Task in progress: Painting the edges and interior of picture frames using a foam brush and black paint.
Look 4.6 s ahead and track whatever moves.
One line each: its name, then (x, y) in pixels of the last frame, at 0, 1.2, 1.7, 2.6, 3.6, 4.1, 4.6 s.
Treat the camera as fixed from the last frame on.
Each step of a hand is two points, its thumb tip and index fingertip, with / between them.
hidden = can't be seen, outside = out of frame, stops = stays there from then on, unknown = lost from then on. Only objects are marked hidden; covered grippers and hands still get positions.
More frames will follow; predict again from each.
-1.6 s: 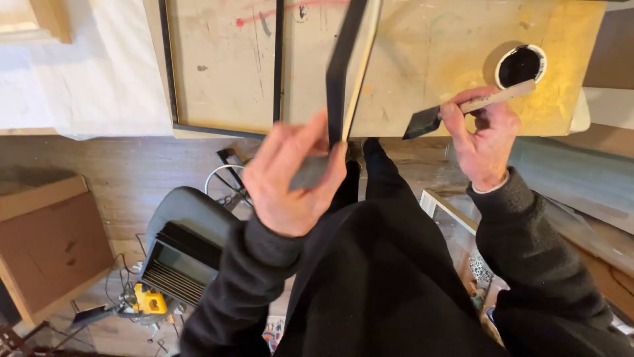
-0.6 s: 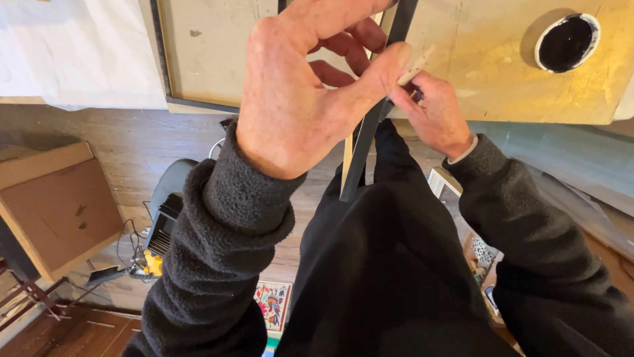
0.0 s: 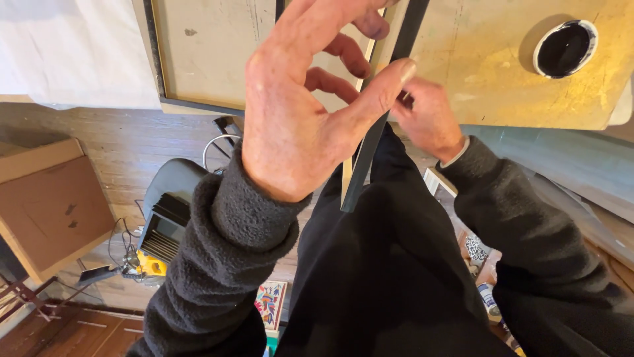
partly black-painted wooden picture frame: (386, 79) (392, 47) (393, 50) (393, 55) (404, 59) (386, 64) (389, 30)
foam brush with wooden handle: (404, 95) outside (400, 13) (399, 21) outside outside hidden
left hand: (394, 75)/(386, 21) (381, 71)/(400, 13) (380, 79)/(406, 11) (382, 80)/(402, 22) (395, 78)/(417, 22) (340, 149)/(343, 133) (341, 153)/(343, 138)
right hand: (382, 100)/(385, 92) (417, 3)/outside (398, 46)/(393, 29) (400, 60)/(396, 43) outside outside unknown

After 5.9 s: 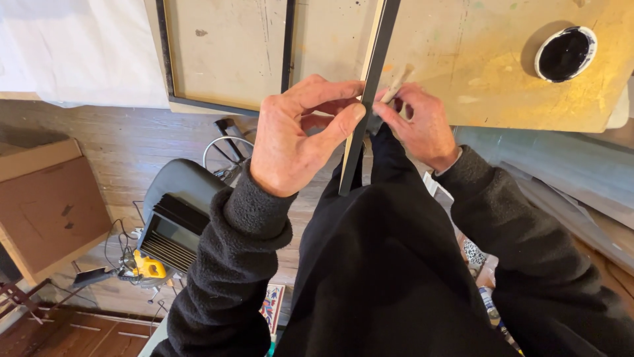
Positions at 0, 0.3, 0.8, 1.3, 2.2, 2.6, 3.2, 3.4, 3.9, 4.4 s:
partly black-painted wooden picture frame: (371, 79) (372, 77) (374, 69) (379, 64) (373, 52) (374, 51) (371, 49) (371, 51) (374, 57) (370, 62)
foam brush with wooden handle: (388, 97) (384, 102) (390, 86) (404, 63) (422, 8) (401, 14) (398, 31) (395, 22) (398, 54) (382, 112)
left hand: (359, 112)/(362, 89) (359, 113)/(362, 89) (360, 115)/(361, 81) (362, 117)/(363, 76) (354, 114)/(354, 76) (355, 112)/(355, 73) (352, 111)/(352, 73) (353, 112)/(352, 74) (354, 116)/(354, 78) (352, 116)/(354, 79)
right hand: (380, 107)/(382, 97) (377, 110)/(379, 99) (384, 92)/(386, 85) (396, 64)/(396, 59) (417, 12)/outside (410, 24)/(403, 11) (401, 34)/(394, 20) (398, 33)/(394, 22) (403, 67)/(395, 60) (395, 107)/(377, 104)

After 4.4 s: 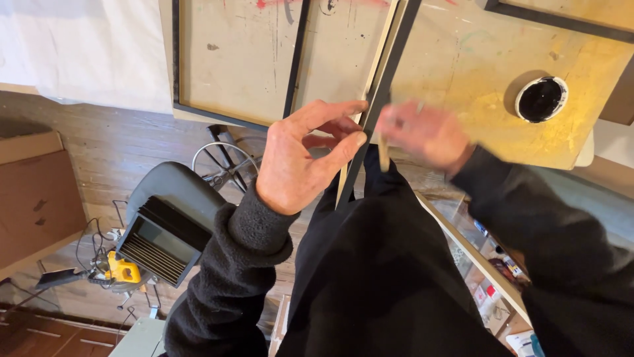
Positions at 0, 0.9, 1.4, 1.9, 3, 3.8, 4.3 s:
partly black-painted wooden picture frame: (379, 91) (382, 96) (372, 103) (392, 88) (398, 121) (395, 116) (394, 109)
foam brush with wooden handle: (382, 134) outside hidden hidden (403, 120) (416, 90) (430, 58)
left hand: (359, 139)/(363, 105) (365, 145)/(365, 124) (331, 186)/(333, 170) (347, 181)/(350, 169) (383, 147)/(390, 122) (381, 144)/(387, 116) (381, 144)/(383, 115)
right hand: (395, 131)/(378, 126) (464, 0)/outside unknown

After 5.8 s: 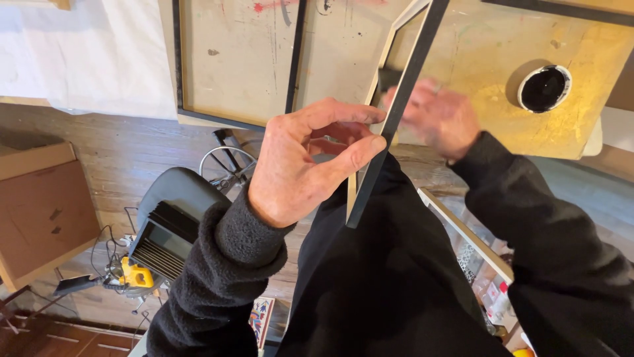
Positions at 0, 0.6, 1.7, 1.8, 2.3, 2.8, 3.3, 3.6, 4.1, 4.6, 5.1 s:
foam brush with wooden handle: (394, 89) (390, 113) (409, 120) (405, 127) (416, 95) (404, 58) (385, 156) (566, 79) outside (542, 18) (599, 93)
left hand: (376, 144)/(377, 117) (371, 147)/(373, 121) (375, 145)/(379, 119) (376, 145)/(379, 117) (375, 147)/(379, 120) (376, 148)/(380, 121) (372, 147)/(377, 118) (377, 152)/(381, 127) (365, 157)/(371, 133) (347, 210)/(350, 200) (349, 215)/(352, 203)
right hand: (402, 103)/(389, 96) (400, 125)/(394, 120) (401, 123)/(405, 110) (392, 134)/(395, 120) (415, 98)/(414, 87) (405, 85)/(400, 73) (398, 147)/(388, 137) (541, 82)/(555, 69) (451, 6)/outside (505, 12)/(542, 2) (601, 92)/(606, 89)

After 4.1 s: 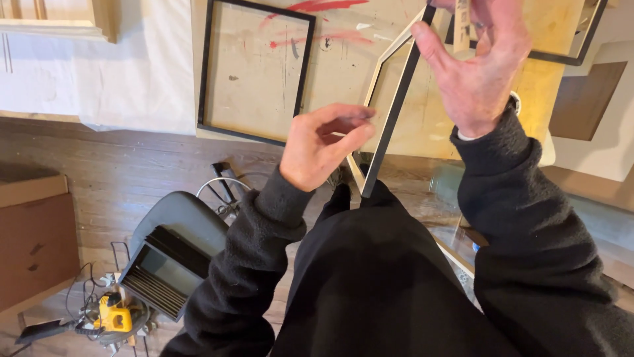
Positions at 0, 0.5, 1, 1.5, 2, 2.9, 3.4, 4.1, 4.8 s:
partly black-painted wooden picture frame: (390, 102) (383, 107) (378, 108) (379, 115) (377, 119) (383, 104) (377, 106) stops
foam brush with wooden handle: (462, 18) (471, 38) (532, 107) (534, 111) (541, 124) (502, 131) (415, 147) (416, 141) (425, 113)
left hand: (367, 137)/(370, 122) (352, 190)/(355, 178) (354, 194)/(357, 181) (356, 194)/(359, 180) (354, 195)/(357, 182) (362, 187)/(365, 174) (358, 185)/(361, 173) stops
right hand: (418, 29)/outside (450, 36)/(469, 29) (533, 106)/(536, 104) (537, 109)/(537, 110) (542, 119)/(545, 122) (510, 120)/(506, 110) (399, 154)/(411, 138) (402, 146)/(412, 130) (411, 116)/(423, 95)

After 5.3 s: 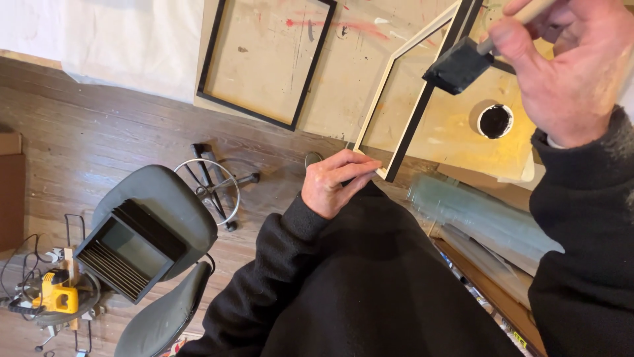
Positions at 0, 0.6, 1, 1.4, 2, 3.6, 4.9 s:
partly black-painted wooden picture frame: (409, 91) (410, 90) (412, 91) (411, 91) (409, 91) (411, 89) (434, 91)
foam brush with wooden handle: (500, 37) outside (503, 93) (468, 129) (489, 82) outside (616, 178)
left hand: (372, 175)/(378, 161) (371, 173)/(377, 160) (373, 173)/(379, 159) (373, 175)/(380, 162) (371, 174)/(377, 161) (370, 172)/(376, 161) (447, 63)/(451, 35)
right hand: (509, 35)/(516, 24) outside (494, 88)/(500, 77) (455, 129)/(467, 122) (481, 89)/(491, 77) (550, 17)/outside (579, 204)/(622, 186)

